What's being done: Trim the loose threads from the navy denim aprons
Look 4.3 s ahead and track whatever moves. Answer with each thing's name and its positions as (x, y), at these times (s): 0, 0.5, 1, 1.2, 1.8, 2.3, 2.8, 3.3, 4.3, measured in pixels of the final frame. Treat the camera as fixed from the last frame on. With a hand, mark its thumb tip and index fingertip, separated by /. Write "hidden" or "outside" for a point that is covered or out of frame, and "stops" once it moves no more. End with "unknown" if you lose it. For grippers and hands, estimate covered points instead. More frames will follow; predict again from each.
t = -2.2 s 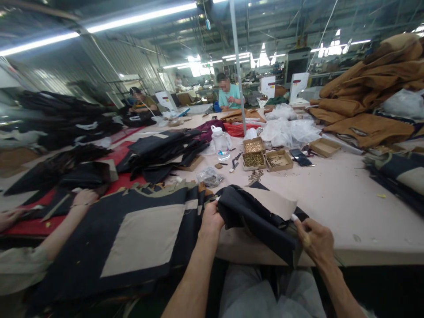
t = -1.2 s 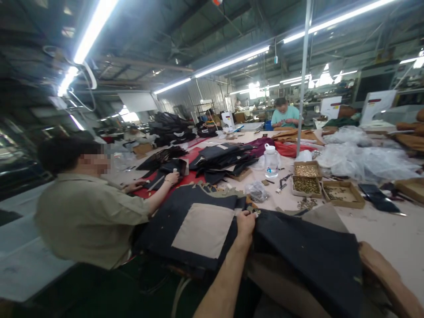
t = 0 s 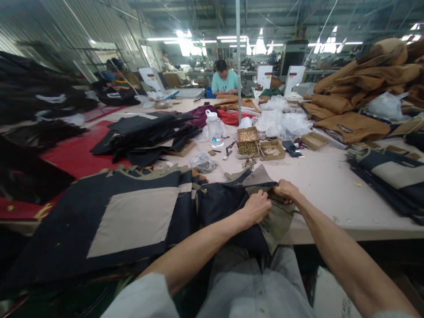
left hand: (265, 208)/(268, 206) (263, 208)/(266, 206) (263, 207)/(270, 204) (263, 208)/(272, 203) (273, 201)/(274, 197) (273, 195)/(270, 194) (277, 199)/(275, 195) (278, 199)/(275, 197) (276, 201)/(274, 204)
right hand: (271, 187)/(279, 194) (271, 188)/(280, 192) (301, 202)/(303, 209) (289, 200)/(285, 201) (284, 207)/(281, 202) (284, 205)/(281, 201) (282, 205)/(283, 206) (284, 202)/(284, 202) (282, 204)/(291, 202)

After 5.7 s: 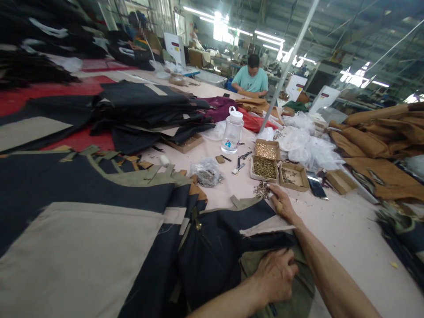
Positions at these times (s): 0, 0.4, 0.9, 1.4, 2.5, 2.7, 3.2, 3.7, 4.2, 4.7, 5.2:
navy denim apron with olive pocket: (242, 261) (241, 257) (244, 260) (247, 264) (251, 261) (252, 260) (250, 261) (250, 258) (249, 256) (249, 258) (245, 262)
small bunch of metal zipper sliders: (263, 190) (262, 190) (289, 206) (293, 209) stops
left hand: (293, 284)/(290, 277) (292, 281)/(290, 275) (292, 277)/(293, 275) (294, 276)/(297, 276) (299, 277)/(302, 277) (299, 278)/(303, 279) (299, 277)/(300, 278) (299, 276)/(300, 277) (296, 273)/(298, 274) (297, 271)/(299, 272) (291, 272)/(295, 269)
right hand: (272, 196)/(268, 186) (266, 197)/(261, 189) (298, 221)/(294, 207) (298, 212)/(295, 208) (302, 214)/(301, 214) (303, 216)/(301, 215) (314, 278)/(312, 280) (309, 273)/(308, 275) (308, 270)/(310, 270) (305, 268)/(310, 268) (313, 277)/(312, 274)

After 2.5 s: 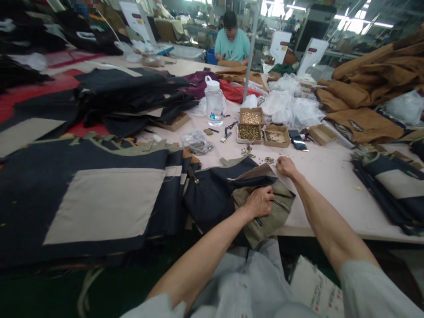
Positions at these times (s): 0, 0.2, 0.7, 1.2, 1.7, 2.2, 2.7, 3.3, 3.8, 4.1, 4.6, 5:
left hand: (270, 201)/(274, 202) (270, 202)/(274, 202) (271, 201)/(272, 202) (270, 201)/(272, 202) (269, 200)/(270, 200) (269, 198)/(270, 199) (265, 199)/(267, 197) (265, 200)/(266, 199) (267, 198)/(273, 194) (274, 197)/(276, 196) (272, 194)/(274, 195) (273, 192)/(273, 189)
right hand: (278, 164)/(278, 165) (278, 164)/(278, 165) (281, 200)/(280, 201) (279, 199)/(279, 201) (279, 197)/(280, 197) (277, 197)/(281, 197) (280, 199)/(280, 198) (265, 160)/(265, 157) (282, 170)/(284, 169) (276, 197)/(276, 196) (278, 194)/(278, 190) (279, 192)/(277, 190)

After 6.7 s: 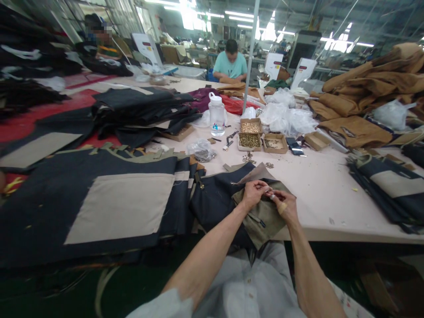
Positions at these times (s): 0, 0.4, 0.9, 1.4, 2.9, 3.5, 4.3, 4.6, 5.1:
left hand: (271, 187)/(268, 187) (269, 186)/(267, 187) (272, 191)/(269, 192) (273, 196)/(272, 197) (274, 200)/(274, 200) (273, 200)/(273, 200) (272, 201)/(274, 200) (272, 202)/(274, 201) (275, 199)/(273, 197)
right hand: (272, 195)/(272, 192) (271, 199)/(269, 196) (275, 198)/(272, 195) (279, 197)/(279, 193) (281, 206)/(279, 204) (279, 205)/(277, 207) (277, 204)/(277, 202) (275, 203)/(277, 206) (276, 201)/(276, 196)

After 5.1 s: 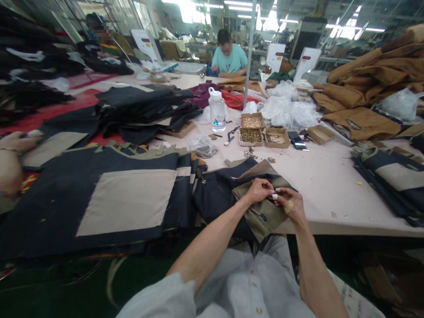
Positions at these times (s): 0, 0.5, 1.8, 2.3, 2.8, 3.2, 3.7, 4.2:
left hand: (275, 193)/(274, 192) (272, 190)/(272, 187) (267, 185)/(269, 184) (267, 185)/(268, 185) (268, 184)/(267, 184) (267, 185)/(267, 185) (265, 186)/(265, 185) (262, 186)/(263, 185)
right hand: (276, 195)/(277, 190) (275, 194)/(275, 190) (272, 191)/(272, 189) (273, 192)/(272, 187) (273, 189)/(272, 185) (272, 188)/(272, 184) (276, 181)/(275, 178) (275, 161)/(273, 160)

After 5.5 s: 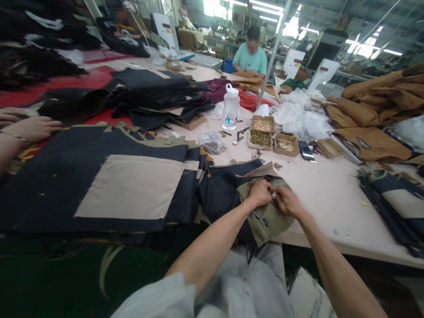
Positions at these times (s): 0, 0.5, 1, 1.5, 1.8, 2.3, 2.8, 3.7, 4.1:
navy denim apron with olive pocket: (241, 199) (243, 197) (241, 196) (243, 197) (246, 197) (250, 204) (263, 196) (274, 206) (280, 213)
left hand: (269, 194)/(272, 193) (269, 193)/(272, 192) (268, 190)/(272, 190) (268, 190)/(272, 190) (273, 193)/(279, 183) (273, 190)/(281, 183) (277, 163)/(282, 162) (285, 170)/(286, 169) (294, 207)/(294, 205)
right hand: (278, 196)/(277, 197) (278, 195)/(277, 194) (276, 193)/(277, 191) (279, 204)/(275, 201) (298, 207)/(306, 199) (305, 202)/(301, 199) (298, 208)/(293, 210) (301, 195)/(298, 184) (308, 189)/(303, 180)

